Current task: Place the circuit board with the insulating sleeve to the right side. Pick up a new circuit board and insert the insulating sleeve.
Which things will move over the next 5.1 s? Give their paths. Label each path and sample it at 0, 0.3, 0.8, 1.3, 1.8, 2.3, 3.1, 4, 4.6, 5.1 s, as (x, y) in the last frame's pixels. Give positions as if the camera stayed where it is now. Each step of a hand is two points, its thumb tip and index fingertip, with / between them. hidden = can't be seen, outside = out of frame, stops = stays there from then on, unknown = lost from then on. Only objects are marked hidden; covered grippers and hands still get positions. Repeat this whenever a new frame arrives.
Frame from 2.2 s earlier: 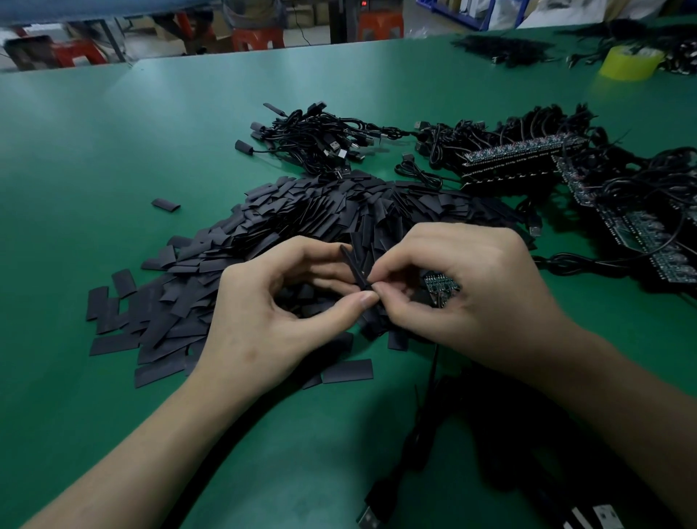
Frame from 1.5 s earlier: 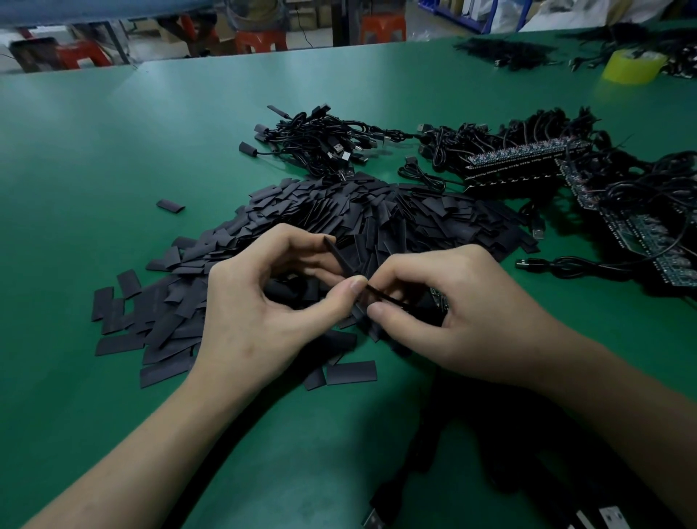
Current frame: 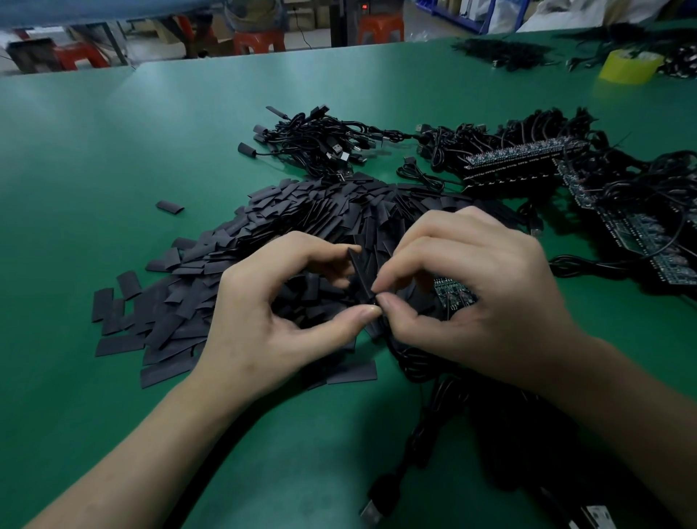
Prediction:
sleeved circuit board with black USB cable: (363, 274) (363, 278) (300, 232) (298, 96) (263, 110) (274, 114) stops
green circuit board with black USB cable: (444, 292) (444, 292) (444, 292) (444, 292) (444, 292) (444, 292) (360, 285) (359, 280) (428, 173) (371, 271)
green circuit board with black USB cable: (455, 292) (455, 292) (455, 292) (455, 292) (455, 292) (455, 292) (374, 278) (434, 301) (434, 301) hidden
green circuit board with black USB cable: (466, 292) (466, 292) (466, 292) (466, 292) (466, 292) (439, 286) (387, 273) (445, 300) (445, 300) hidden
green circuit board with black USB cable: (476, 289) (476, 289) (476, 289) (476, 289) (476, 289) (451, 283) (401, 270) (458, 299) (458, 299) hidden
flat black insulating sleeve: hidden hidden hidden hidden hidden hidden hidden hidden (339, 349) (343, 313)
left hand: (372, 296)/(352, 256) (371, 298)/(352, 260) (311, 240)/(297, 223) (325, 252)/(311, 211) (333, 265)/(328, 230) (345, 277)/(350, 272) (361, 286)/(357, 291) (364, 282)/(352, 281) (338, 347)/(344, 337) (345, 308)/(346, 301)
right hand: (385, 282)/(386, 284) (396, 284)/(395, 287) (374, 317)/(383, 307) (354, 112)/(370, 117) (291, 107)/(295, 91) (440, 309)/(429, 274) (371, 289)/(370, 282) (408, 277)/(397, 259) (433, 190)/(445, 235) (365, 280)/(376, 310)

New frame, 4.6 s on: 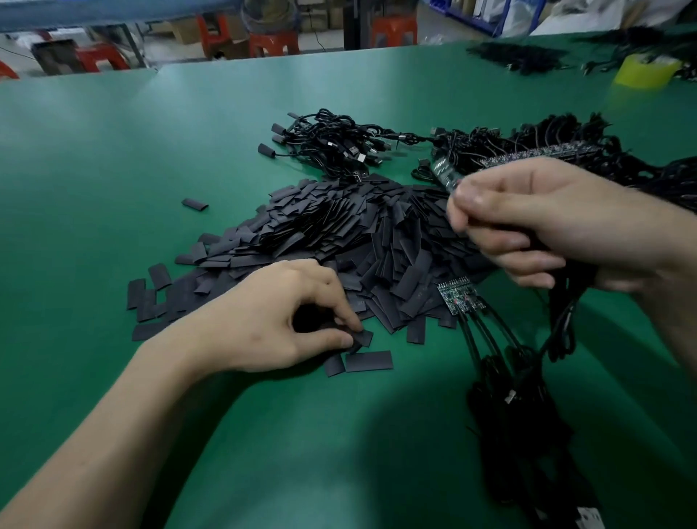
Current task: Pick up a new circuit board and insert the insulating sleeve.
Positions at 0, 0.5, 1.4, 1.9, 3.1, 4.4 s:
green circuit board with black USB cable: (448, 176) (389, 268) (406, 236) (389, 267) (391, 284) (371, 276)
flat black insulating sleeve: (358, 339) (363, 305) (357, 260) (358, 265) (369, 285) (363, 277)
left hand: (358, 338)/(362, 329) (364, 301)/(366, 295) (357, 265)/(354, 244) (356, 267)/(353, 249) (371, 288)/(367, 268) (376, 282)/(377, 263)
right hand: (453, 192)/(463, 234) (384, 275)/(393, 304) (412, 239)/(412, 279) (397, 262)/(415, 301) (395, 277)/(422, 310) (395, 279)/(396, 277)

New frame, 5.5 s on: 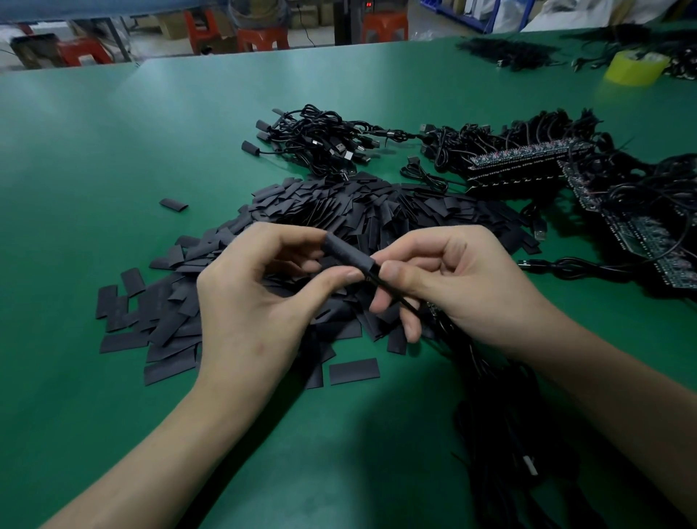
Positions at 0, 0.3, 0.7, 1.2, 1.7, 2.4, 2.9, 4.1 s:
green circuit board with black USB cable: (352, 254) (354, 253) (352, 259) (357, 266) (361, 263) (351, 270) (355, 266) (302, 158)
flat black insulating sleeve: (348, 252) (351, 252) (350, 258) (356, 264) (360, 261) (350, 269) (354, 265) (299, 158)
left hand: (355, 267)/(329, 236) (361, 270)/(334, 238) (368, 276)/(338, 247) (362, 290)/(355, 254) (367, 284)/(357, 246) (355, 287)/(348, 255) (368, 286)/(350, 246) (313, 234)/(313, 214)
right hand: (381, 270)/(370, 272) (380, 270)/(372, 271) (374, 278)/(372, 277) (377, 284)/(373, 280) (379, 280)/(369, 288) (364, 295)/(357, 306) (375, 291)/(355, 293) (421, 238)/(434, 254)

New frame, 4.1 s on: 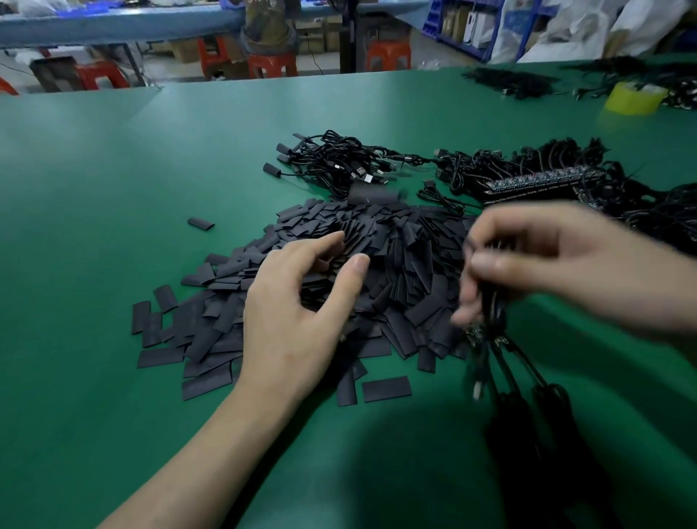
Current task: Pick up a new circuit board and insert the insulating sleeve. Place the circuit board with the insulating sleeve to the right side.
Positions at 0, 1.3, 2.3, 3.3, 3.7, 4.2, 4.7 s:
green circuit board with black USB cable: (376, 194) (319, 143) hidden hidden hidden hidden hidden
green circuit board with black USB cable: (475, 333) (475, 333) (395, 304) (398, 288) (420, 271) (408, 278) (542, 156)
green circuit board with black USB cable: hidden (487, 331) (406, 300) hidden hidden hidden (474, 319)
green circuit board with black USB cable: hidden (499, 332) (419, 296) hidden hidden hidden (485, 318)
flat black insulating sleeve: (374, 194) (316, 142) hidden hidden hidden hidden hidden
flat black insulating sleeve: hidden hidden hidden (377, 355) (381, 349) (391, 309) (373, 293)
left hand: (356, 256)/(349, 237) (391, 297)/(389, 288) (394, 309)/(395, 304) (396, 295)/(398, 299) (387, 348)/(381, 343) (407, 318)/(399, 296) (373, 290)/(375, 276)
right hand: (461, 263)/(473, 277) (477, 333)/(490, 314) (404, 302)/(404, 298) (391, 313)/(404, 337) (422, 279)/(451, 308) (405, 300)/(413, 321) (553, 157)/(561, 198)

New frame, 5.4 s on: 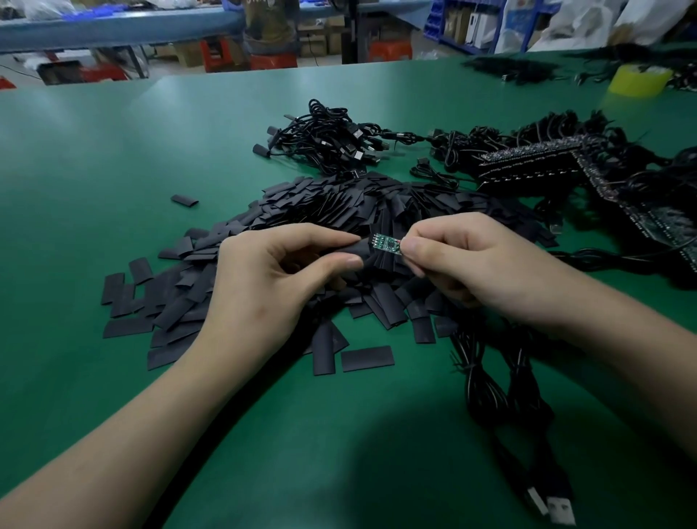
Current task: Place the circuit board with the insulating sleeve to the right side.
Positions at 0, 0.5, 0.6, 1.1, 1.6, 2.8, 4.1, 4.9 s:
green circuit board with black USB cable: (388, 244) (390, 267) (394, 270) (390, 280) (380, 262) (380, 258) (370, 243) (380, 246)
flat black insulating sleeve: (353, 251) (357, 266) (360, 271) (363, 279) (362, 265) (373, 259) (369, 242) (378, 245)
left hand: (354, 258)/(358, 238) (364, 274)/(365, 253) (369, 284)/(370, 256) (368, 286)/(374, 265) (375, 273)/(375, 253) (371, 263)/(373, 240) (393, 272)/(365, 220) (388, 279)/(380, 231)
right hand: (401, 240)/(423, 280) (397, 261)/(428, 295) (399, 263)/(432, 295) (396, 278)/(426, 308) (394, 265)/(400, 259) (407, 262)/(392, 263) (388, 261)/(389, 262) (398, 268)/(394, 267)

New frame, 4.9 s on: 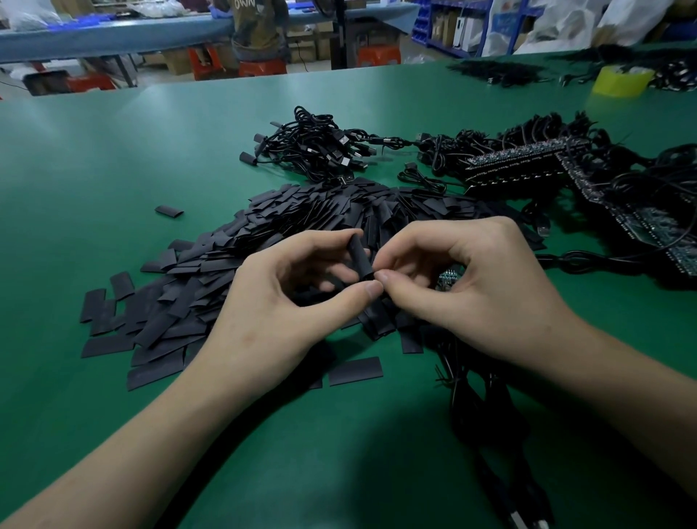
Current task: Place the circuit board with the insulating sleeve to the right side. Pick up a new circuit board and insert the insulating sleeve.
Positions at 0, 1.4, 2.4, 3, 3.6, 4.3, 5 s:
green circuit board with black USB cable: (360, 257) (326, 144) (411, 70) (285, 98) (274, 117) stops
green circuit board with black USB cable: (445, 280) (376, 249) (369, 245) (367, 255) (356, 254) (354, 265) (354, 258)
green circuit board with black USB cable: (455, 276) (383, 246) (382, 243) (379, 250) (371, 249) (367, 260) (476, 276)
flat black insulating sleeve: (359, 256) (323, 143) (408, 69) (324, 98) (271, 116) stops
left hand: (373, 289)/(364, 240) (381, 285)/(395, 274) (388, 297)/(387, 272) (387, 279)/(373, 248) (363, 257)/(362, 263) (357, 263)/(364, 276) (359, 263)/(356, 272)
right hand: (382, 277)/(377, 277) (405, 239)/(398, 250) (455, 171)/(455, 157) (296, 96)/(287, 98) (362, 191)/(372, 232) (362, 253)/(368, 277) (457, 265)/(489, 288)

